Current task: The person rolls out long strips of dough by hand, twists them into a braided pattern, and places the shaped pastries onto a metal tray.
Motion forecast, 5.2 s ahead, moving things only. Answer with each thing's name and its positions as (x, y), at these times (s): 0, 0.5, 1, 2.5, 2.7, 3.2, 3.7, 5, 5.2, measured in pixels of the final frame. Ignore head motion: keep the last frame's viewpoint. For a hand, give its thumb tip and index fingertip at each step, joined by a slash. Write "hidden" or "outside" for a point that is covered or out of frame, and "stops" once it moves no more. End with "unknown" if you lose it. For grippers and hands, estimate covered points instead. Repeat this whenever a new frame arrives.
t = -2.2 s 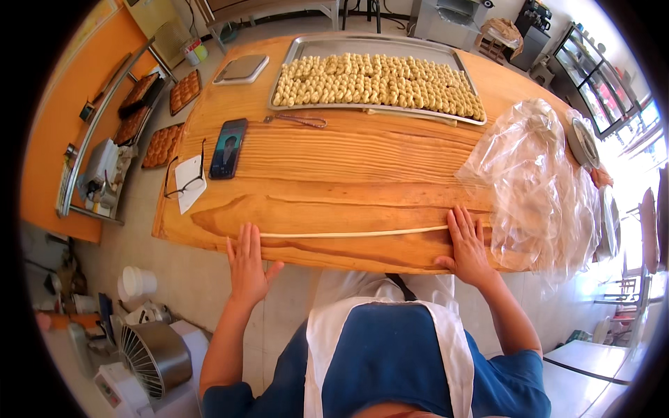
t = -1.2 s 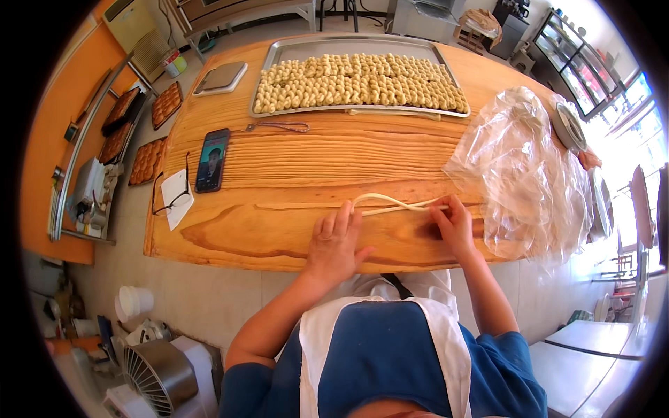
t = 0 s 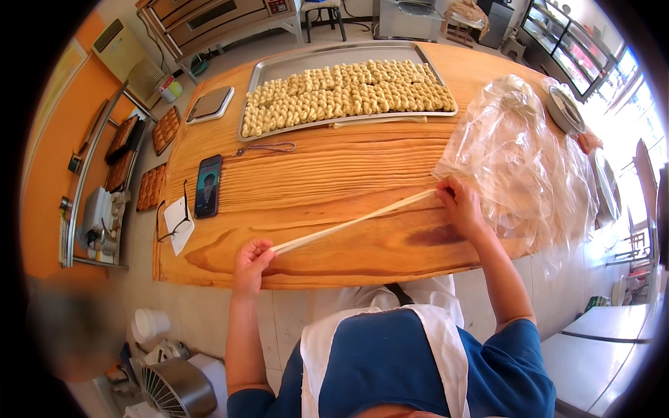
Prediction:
pale dough strip: (353, 222) (331, 197) (346, 219) (351, 211) (349, 200) (346, 206) (370, 219) (370, 218) (370, 236)
left hand: (273, 252)/(271, 244) (290, 228)/(287, 218) (293, 226)/(289, 216) (293, 223)/(288, 211) (292, 221)/(287, 210) (292, 222)/(286, 209) (314, 229)/(313, 220) (362, 220)/(365, 209) (367, 227)/(368, 216)
right hand: (437, 191)/(441, 188) (314, 120)/(316, 111) (391, 221)/(390, 182) (420, 206)/(416, 202) (412, 185)/(412, 184) (403, 203)/(406, 178) (422, 196)/(424, 194) (380, 230)/(382, 219) (379, 228)/(384, 220)

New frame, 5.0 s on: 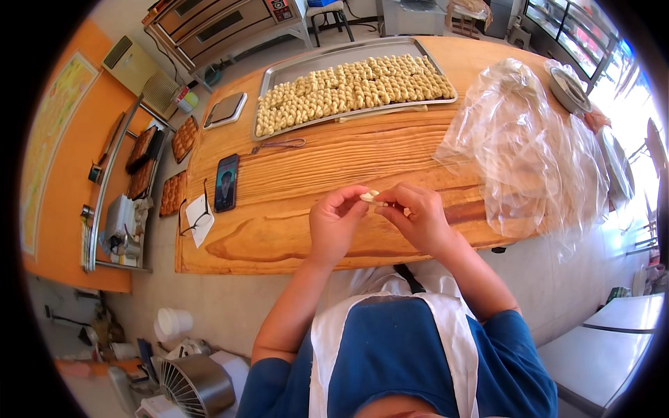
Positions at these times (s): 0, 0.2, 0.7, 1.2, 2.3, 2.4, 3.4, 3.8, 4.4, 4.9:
pale dough strip: (371, 199) (373, 215) (376, 217) (377, 225) (389, 184) (394, 175) hidden hidden hidden hidden
pale dough strip: (383, 113) (383, 113) (383, 113) (383, 113) (383, 113) (383, 113) (383, 113) (383, 113) (359, 138) (355, 204)
left hand: (365, 202)/(367, 190) (370, 207)/(370, 197) (366, 213)/(367, 194) (368, 218)/(359, 192) (368, 201)/(369, 190) (370, 195)/(369, 184) (388, 189)/(389, 183) (388, 182)/(389, 179) (366, 168)/(360, 153) (297, 226)/(296, 219)
right hand: (381, 209)/(382, 199) (380, 207)/(383, 199) (379, 214)/(380, 201) (382, 221)/(377, 210) (409, 167)/(410, 160) (413, 152)/(414, 146) (404, 93)/(411, 70) (422, 131)/(431, 117) (387, 163)/(388, 156) (430, 183)/(426, 176)

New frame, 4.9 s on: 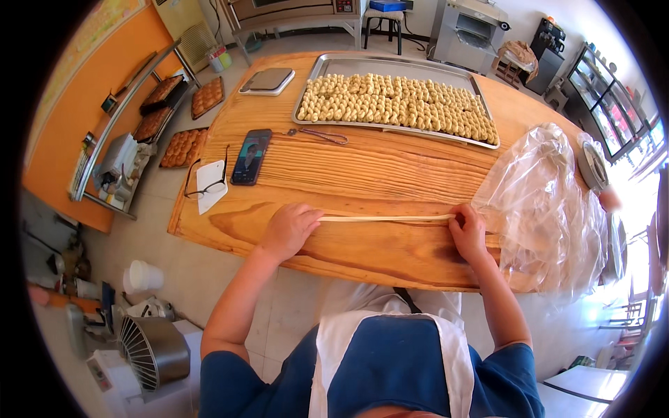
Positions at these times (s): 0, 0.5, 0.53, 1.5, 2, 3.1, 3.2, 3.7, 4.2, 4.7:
pale dough strip: (385, 218) (368, 243) (367, 251) (377, 217) (371, 253) (370, 235) (371, 256) (369, 248) (365, 240) (372, 232)
left hand: (318, 223)/(319, 216) (353, 264)/(350, 226) (350, 278)/(346, 240) (328, 206)/(298, 175) (312, 270)/(292, 228) (291, 251)/(269, 214) (287, 271)/(266, 233) (282, 267)/(256, 232) (282, 254)/(257, 221) (305, 241)/(278, 208)
right hand: (454, 218)/(453, 211) (376, 270)/(381, 227) (381, 286)/(385, 241) (424, 211)/(445, 176) (432, 282)/(450, 235) (445, 250)/(463, 210) (446, 275)/(466, 233) (451, 260)/(471, 223) unknown

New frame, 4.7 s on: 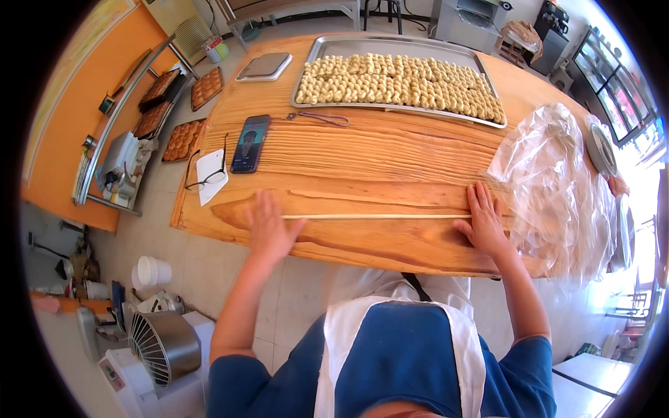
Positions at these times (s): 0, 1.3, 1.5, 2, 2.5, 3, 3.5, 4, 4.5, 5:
pale dough strip: (376, 216) (425, 209) (425, 206) (404, 211) (385, 183) (389, 206) (396, 219) (386, 185) (398, 204) (395, 192)
left hand: (308, 227)/(279, 195) (380, 233)/(385, 212) (378, 209)/(377, 194) (329, 220)/(332, 210) (336, 204)/(337, 192) (338, 207)/(339, 192) (342, 206)/(342, 194) (334, 201)/(333, 186) stops
right hand: (451, 224)/(469, 187) (469, 215)/(472, 213) (468, 208)/(472, 204) (473, 203)/(475, 202) (404, 113)/(404, 109) (414, 185)/(421, 149) (459, 238)/(455, 228) (430, 162)/(441, 165) (457, 223)/(454, 208) (446, 179)/(452, 176)

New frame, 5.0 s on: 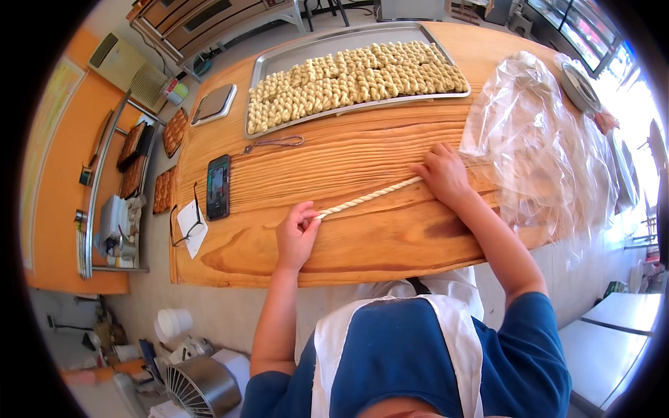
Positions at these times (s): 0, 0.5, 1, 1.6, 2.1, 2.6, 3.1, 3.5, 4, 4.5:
pale dough strip: (370, 195) (379, 206) (405, 213) (389, 213) (393, 213) (395, 219) (404, 229) (401, 247) (402, 227) (422, 204)
left hand: (317, 221)/(311, 204) (318, 219)/(312, 203) (342, 219)/(341, 207) (361, 202)/(366, 198) (389, 215)/(393, 200) (388, 223)/(390, 209) (394, 235)/(392, 211) (394, 237)/(392, 212) (367, 234)/(378, 224) (390, 198)/(390, 190)
right hand: (420, 167)/(426, 162) (441, 205)/(441, 189) (458, 180)/(456, 176) (430, 211)/(428, 207) (405, 222)/(405, 215) (402, 227)/(404, 218) (408, 225)/(408, 215) (403, 242)/(404, 232) (431, 219)/(434, 207) (447, 195)/(448, 186)

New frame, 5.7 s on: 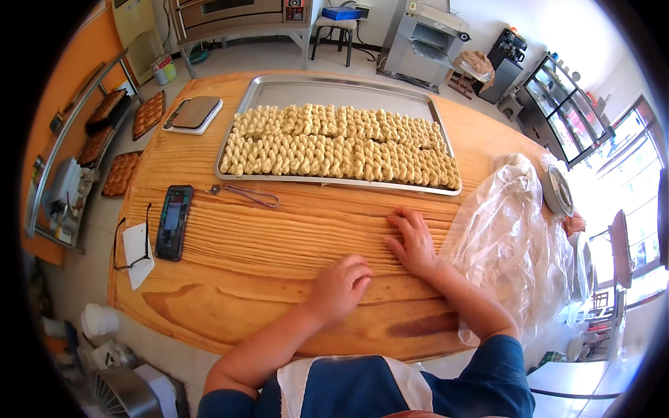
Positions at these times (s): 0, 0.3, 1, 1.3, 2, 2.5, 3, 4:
pale dough strip: hidden hidden (338, 249) (369, 280) (341, 322) (325, 285) (331, 268) (327, 270)
left hand: (366, 280)/(368, 275) (369, 277)/(371, 272) (350, 255)/(358, 240) (310, 293)/(315, 281) (316, 353)/(304, 315) (296, 302)/(282, 257) (266, 249)/(228, 223) (244, 263)/(226, 229)
right hand: (390, 230)/(395, 208) (411, 212)/(421, 194) (360, 283)/(360, 274) (423, 270)/(422, 265) (329, 362)/(326, 318) (352, 282)/(374, 241) (381, 238)/(406, 205) (388, 254)/(410, 216)

